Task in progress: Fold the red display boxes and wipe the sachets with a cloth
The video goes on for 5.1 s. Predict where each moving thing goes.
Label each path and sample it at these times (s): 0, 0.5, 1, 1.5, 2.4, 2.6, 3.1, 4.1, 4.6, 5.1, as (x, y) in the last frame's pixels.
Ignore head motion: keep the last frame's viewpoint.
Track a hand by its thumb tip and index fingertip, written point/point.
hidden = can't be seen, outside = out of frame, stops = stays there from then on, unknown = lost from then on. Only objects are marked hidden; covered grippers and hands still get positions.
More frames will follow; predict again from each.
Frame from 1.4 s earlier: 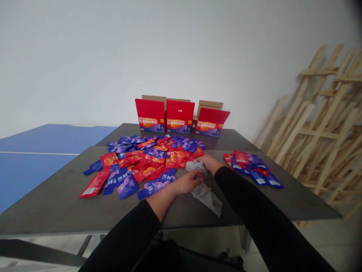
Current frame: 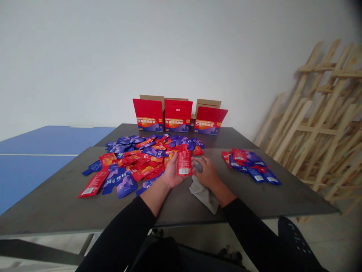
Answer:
red sachet: (184, 162) (181, 164) (184, 174) (189, 176) (183, 164) (185, 163) (187, 174) (187, 163) (187, 175) (182, 168)
left hand: (178, 153)/(191, 156) (176, 152)/(188, 157) (185, 158)/(194, 165) (190, 162)/(195, 171) (179, 155)/(190, 159) (183, 157)/(191, 166) (190, 164)/(194, 171) (186, 157)/(193, 161) (191, 164)/(195, 168) (184, 156)/(191, 167)
right hand: (195, 169)/(197, 161) (202, 170)/(195, 163) (187, 175)/(182, 168) (193, 165)/(195, 157) (188, 178)/(186, 169) (184, 183)/(181, 176) (198, 163)/(198, 156) (187, 180)/(184, 174) (197, 164)/(197, 159) (187, 181)/(184, 173)

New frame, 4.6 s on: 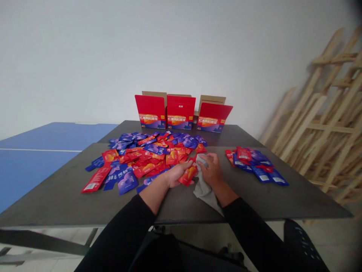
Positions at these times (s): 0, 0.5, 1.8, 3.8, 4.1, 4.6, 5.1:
red sachet: (189, 173) (184, 166) (190, 165) (225, 149) stops
red sachet: (200, 149) (200, 149) (200, 149) (204, 149) (210, 152) (184, 158) (181, 160)
left hand: (193, 162)/(197, 166) (186, 153)/(193, 165) (186, 153)/(193, 154) (186, 154)/(182, 161) (188, 155)/(190, 160) (175, 150)/(187, 151) (176, 149)/(189, 154)
right hand: (199, 162)/(199, 156) (188, 179)/(186, 171) (195, 164)/(196, 169) (207, 147)/(206, 149) (216, 151)/(216, 154) (200, 161)/(200, 164) (198, 170)/(192, 163)

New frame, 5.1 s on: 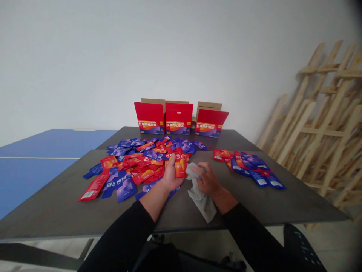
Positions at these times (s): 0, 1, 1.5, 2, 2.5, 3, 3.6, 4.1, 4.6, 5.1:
gray cloth: (200, 194) (204, 189) (201, 189) (203, 198) (205, 187) (201, 198) (203, 189) (200, 197) stops
red sachet: (180, 165) (190, 177) (181, 167) (184, 170) (187, 172) (185, 164) (190, 176) (188, 168) (213, 163) (233, 158)
left hand: (175, 155)/(187, 159) (195, 168)/(197, 171) (182, 159)/(186, 160) unknown
right hand: (197, 176)/(191, 169) (204, 166)/(200, 158) (200, 171)/(196, 162) (195, 179)/(186, 173) (205, 166)/(202, 158) (191, 184)/(182, 181) (203, 165)/(202, 158) (196, 170)/(194, 172) unknown

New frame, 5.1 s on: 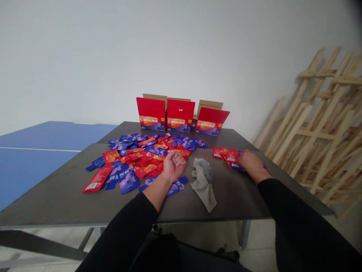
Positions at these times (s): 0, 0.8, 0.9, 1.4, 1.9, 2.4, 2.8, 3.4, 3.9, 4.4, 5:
blue sachet: (177, 186) (179, 182) (182, 179) (195, 166) (185, 160) (186, 159) (195, 157) (196, 168) (188, 160) (191, 166) (188, 163)
left hand: (177, 151)/(174, 159) (173, 150)/(173, 153) (174, 150)/(174, 152) (194, 162)/(197, 162) (181, 152)/(190, 153) (181, 152)/(190, 159) (188, 157)/(195, 164) (192, 163)/(199, 164) (188, 158)/(188, 159) (190, 159)/(193, 161) (185, 155)/(192, 162)
right hand: (235, 155)/(238, 156) (188, 177)/(189, 178) (192, 172)/(192, 175) (200, 153)/(201, 156) (197, 172)/(198, 162) (193, 173)/(188, 171) (188, 172)/(186, 167) (207, 157)/(208, 155) (191, 173)/(191, 167) (192, 168)/(191, 164) (201, 161)/(201, 157)

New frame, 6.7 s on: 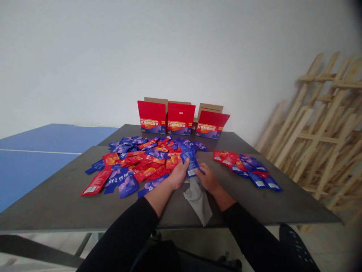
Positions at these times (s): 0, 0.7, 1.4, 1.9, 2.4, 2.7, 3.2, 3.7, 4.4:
gray cloth: (197, 199) (198, 195) (198, 195) (198, 197) (198, 197) (198, 196) (197, 196) (202, 190) (195, 193)
blue sachet: (189, 162) (242, 162) (239, 160) stops
red sachet: hidden (185, 156) (185, 156) (188, 156) (191, 157) (200, 160) (183, 163) (182, 164) (185, 177)
left hand: (191, 159)/(196, 160) (200, 174)/(199, 165) (200, 178)/(202, 170) (200, 179)/(203, 172) (200, 179)/(203, 172) (199, 173)/(201, 170) (175, 153)/(185, 153) (174, 152)/(184, 152) (187, 160)/(196, 170)
right hand: (195, 169)/(193, 172) (241, 163)/(240, 163) (226, 160)/(227, 161) unknown

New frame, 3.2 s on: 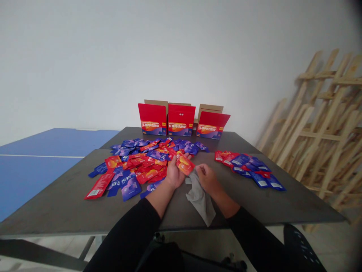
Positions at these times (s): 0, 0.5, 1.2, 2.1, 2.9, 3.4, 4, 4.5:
gray cloth: (200, 197) (204, 191) (197, 194) (203, 188) (206, 189) (203, 189) (202, 197) (205, 191)
red sachet: (185, 164) (184, 165) (187, 178) (186, 171) (190, 178) (187, 167) (188, 174) (190, 180)
left hand: (176, 154)/(187, 154) (175, 153)/(185, 154) (189, 161)/(198, 171) (187, 162)/(194, 159) (192, 168)/(199, 169) (187, 163)/(189, 160) (191, 162)/(197, 166) (193, 166)/(199, 177)
right hand: (195, 169)/(195, 170) (204, 171)/(202, 163) (191, 178)/(185, 174) (201, 170)/(200, 163) (203, 165)/(202, 160) (203, 166)/(203, 160) (191, 180)/(187, 176) (200, 168)/(198, 162)

